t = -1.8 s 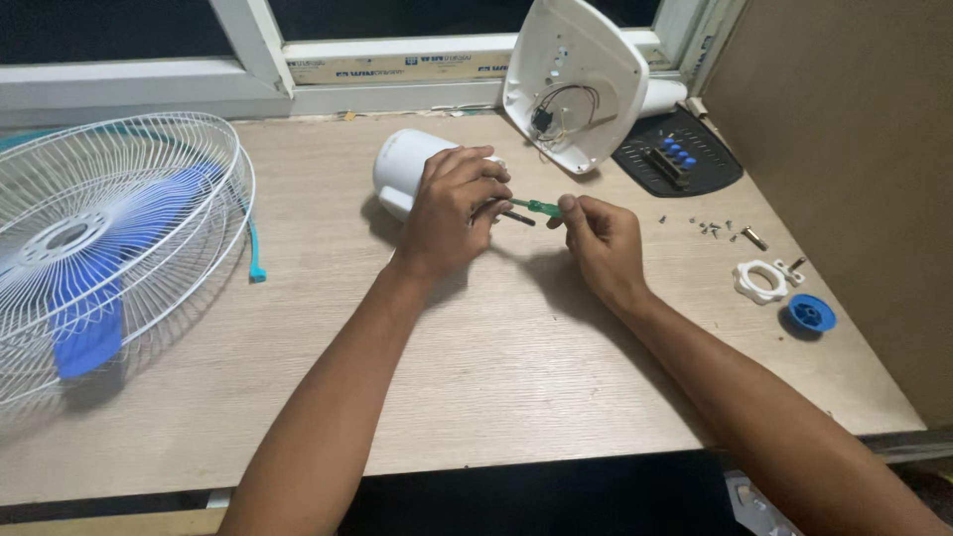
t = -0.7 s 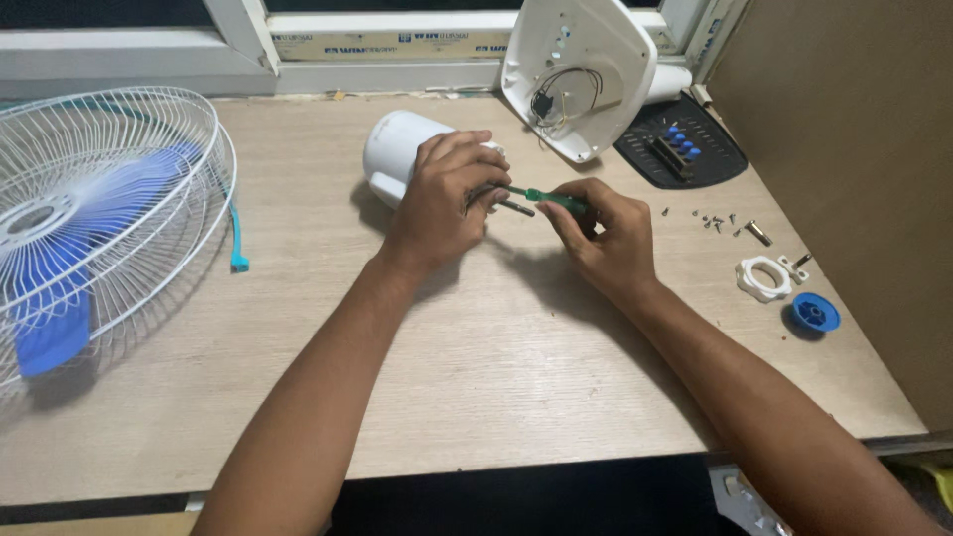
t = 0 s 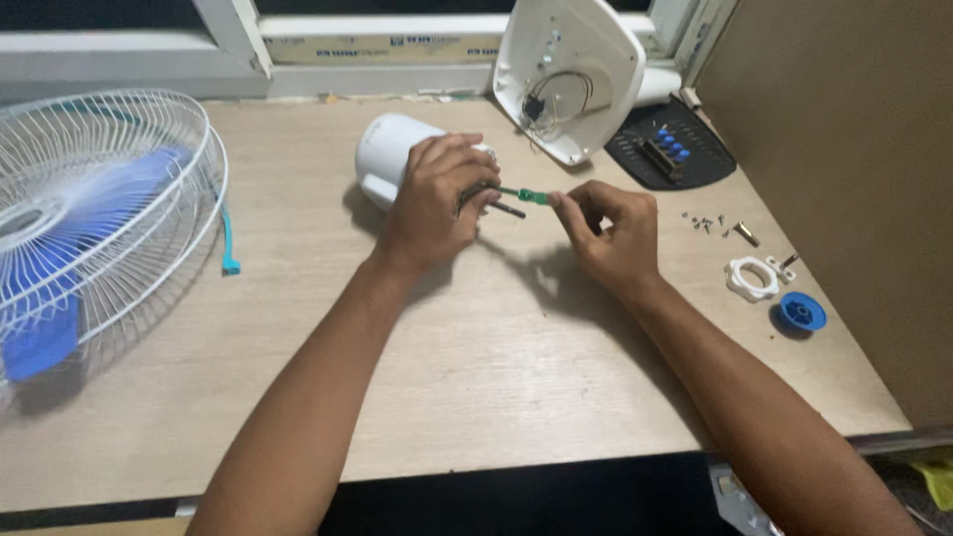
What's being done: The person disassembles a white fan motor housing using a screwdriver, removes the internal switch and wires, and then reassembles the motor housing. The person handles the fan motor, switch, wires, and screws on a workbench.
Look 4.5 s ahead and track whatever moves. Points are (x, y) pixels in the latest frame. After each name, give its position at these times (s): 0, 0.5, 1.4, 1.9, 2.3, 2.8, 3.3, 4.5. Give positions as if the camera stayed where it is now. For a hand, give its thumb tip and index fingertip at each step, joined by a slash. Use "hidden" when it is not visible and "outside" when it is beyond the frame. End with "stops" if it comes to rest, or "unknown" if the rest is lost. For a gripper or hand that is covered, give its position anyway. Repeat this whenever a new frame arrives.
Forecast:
green-handled screwdriver: (539, 198) (542, 191) (540, 190) (541, 189) (543, 186) (543, 191) (544, 190) (585, 172)
left hand: (496, 196)/(497, 186) (493, 196)/(496, 184) (497, 205)/(501, 179) (496, 196)/(498, 181) (495, 197)/(499, 181) (495, 197)/(498, 183) (495, 197)/(499, 183) (447, 144)/(454, 132)
right hand: (553, 195)/(560, 208) (556, 196)/(563, 200) (558, 195)/(554, 195) (563, 191)/(559, 191) (561, 197)/(557, 182) (564, 189)/(559, 190) (557, 204)/(558, 185) (617, 161)/(601, 164)

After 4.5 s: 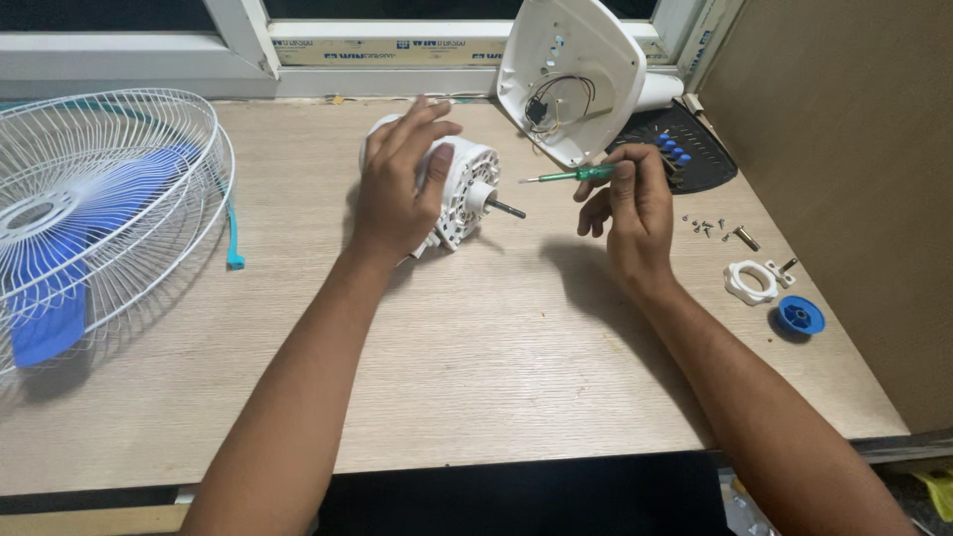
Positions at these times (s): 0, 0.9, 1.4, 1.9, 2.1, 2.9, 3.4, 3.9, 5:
green-handled screwdriver: (585, 174) (566, 174) (563, 185) (550, 199) (551, 198) (544, 210) (547, 205) (527, 208) (551, 209)
left hand: (450, 145)/(458, 134) (459, 152)/(449, 139) (482, 153)/(438, 154) stops
right hand: (616, 164)/(601, 166) (580, 174)/(588, 161) (558, 190)/(575, 179) (544, 204)/(560, 191) (544, 205)/(562, 191) (536, 215)/(550, 209) (533, 212)/(552, 199) (525, 223)/(530, 214) (539, 213)/(562, 218)

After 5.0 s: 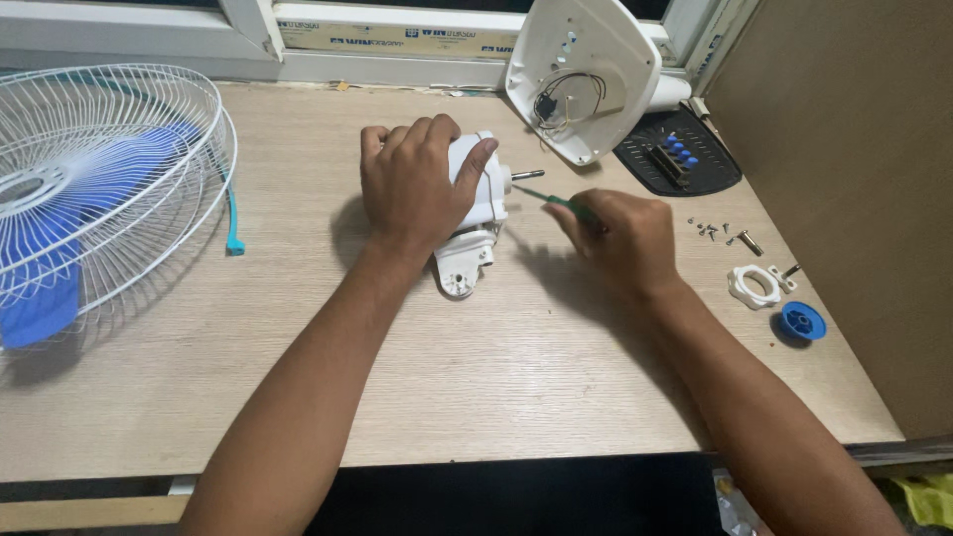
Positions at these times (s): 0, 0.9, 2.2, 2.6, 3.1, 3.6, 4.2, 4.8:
green-handled screwdriver: (563, 205) (591, 172) (554, 207) (546, 208) (554, 198) (549, 176) (555, 173) (554, 195)
left hand: (495, 143)/(455, 141) (470, 196)/(480, 144) (479, 190)/(488, 155) (480, 192)/(486, 156) (472, 202)/(488, 156) (473, 204)/(488, 154) (473, 201)/(490, 156) (463, 195)/(485, 163)
right hand: (551, 209)/(573, 215) (597, 170)/(604, 177) (541, 213)/(553, 202) (533, 217)/(544, 203) (540, 211)/(552, 186) (564, 166)/(551, 179) (567, 162)/(564, 166) (554, 193)/(552, 186)

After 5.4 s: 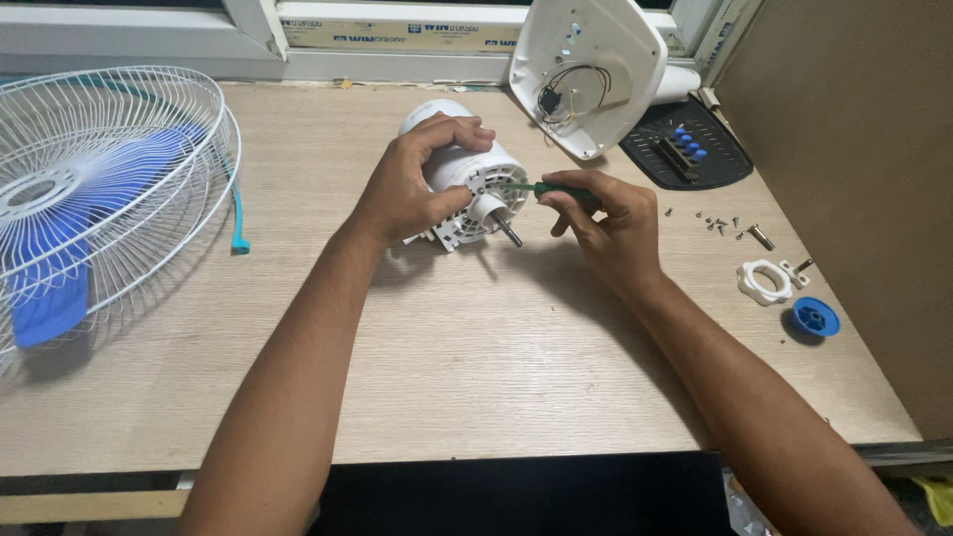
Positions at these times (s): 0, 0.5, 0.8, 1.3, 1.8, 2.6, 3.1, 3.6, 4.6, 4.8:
green-handled screwdriver: (549, 188) (544, 189) (546, 186) (546, 182) (557, 183) (532, 181) (547, 192) (547, 198) (572, 204) (573, 202)
left hand: (460, 194)/(483, 159) (461, 192)/(484, 157) (462, 191)/(484, 157) (465, 192)/(484, 158) (474, 201)/(482, 158) (481, 200)/(485, 158) (481, 196)/(486, 154) (481, 197)/(484, 159) (489, 202)/(499, 156) (492, 205)/(509, 183)
right hand: (544, 197)/(544, 178) (542, 191)/(540, 182) (546, 192)/(543, 180) (553, 183)/(543, 180) (554, 186)/(556, 173) (532, 188)/(534, 174) (552, 189)/(550, 181) (547, 195)/(551, 186) (553, 194)/(573, 174) (555, 194)/(572, 180)

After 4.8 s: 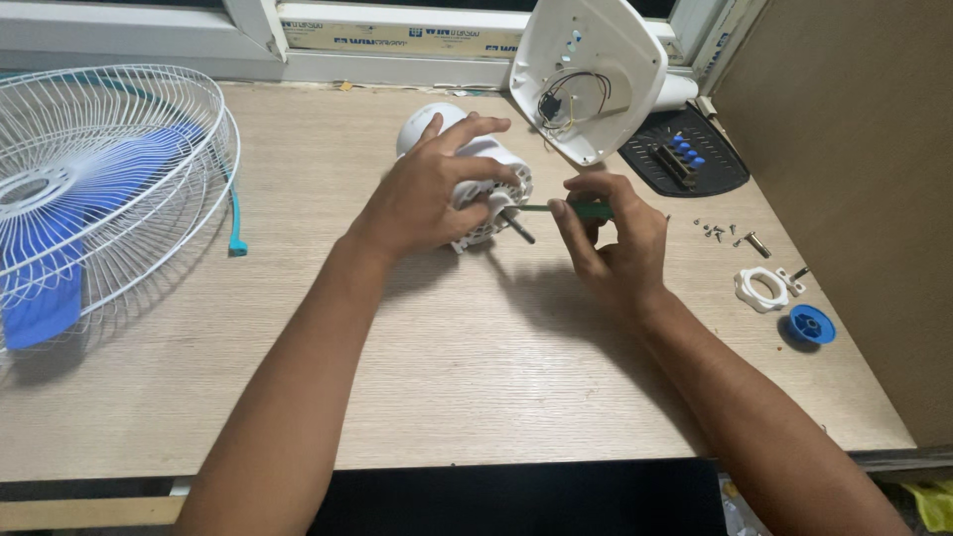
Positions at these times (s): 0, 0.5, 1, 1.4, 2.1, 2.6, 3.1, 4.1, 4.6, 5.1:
right hand: (556, 201)/(573, 186) (551, 203)/(566, 193) (557, 200)/(570, 192) (555, 202)/(568, 190) (555, 204)/(572, 180) (554, 204)/(571, 181) (557, 201)/(573, 181) (550, 205)/(560, 193) (547, 210)/(548, 200) (554, 206)/(560, 193)

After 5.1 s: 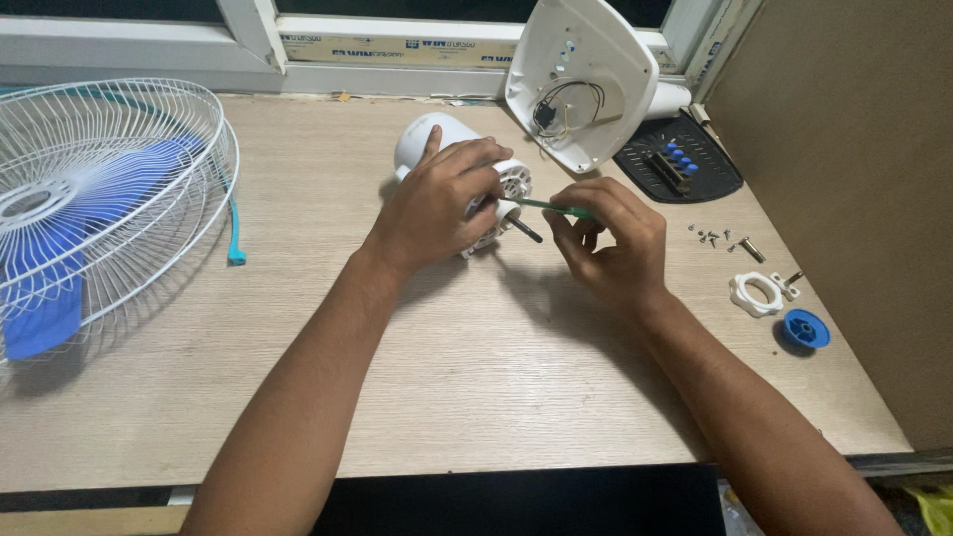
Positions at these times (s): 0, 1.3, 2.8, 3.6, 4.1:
green-handled screwdriver: (561, 208) (569, 209) (612, 172) (603, 221) (609, 221)
left hand: (497, 204)/(499, 197) (498, 213)/(507, 191) (498, 210)/(504, 201) (549, 212)/(544, 204) (548, 216)/(553, 216)
right hand: (548, 213)/(554, 201) (552, 207)/(560, 200) (608, 172)/(607, 172) (550, 214)/(552, 200) (552, 215)/(551, 205)

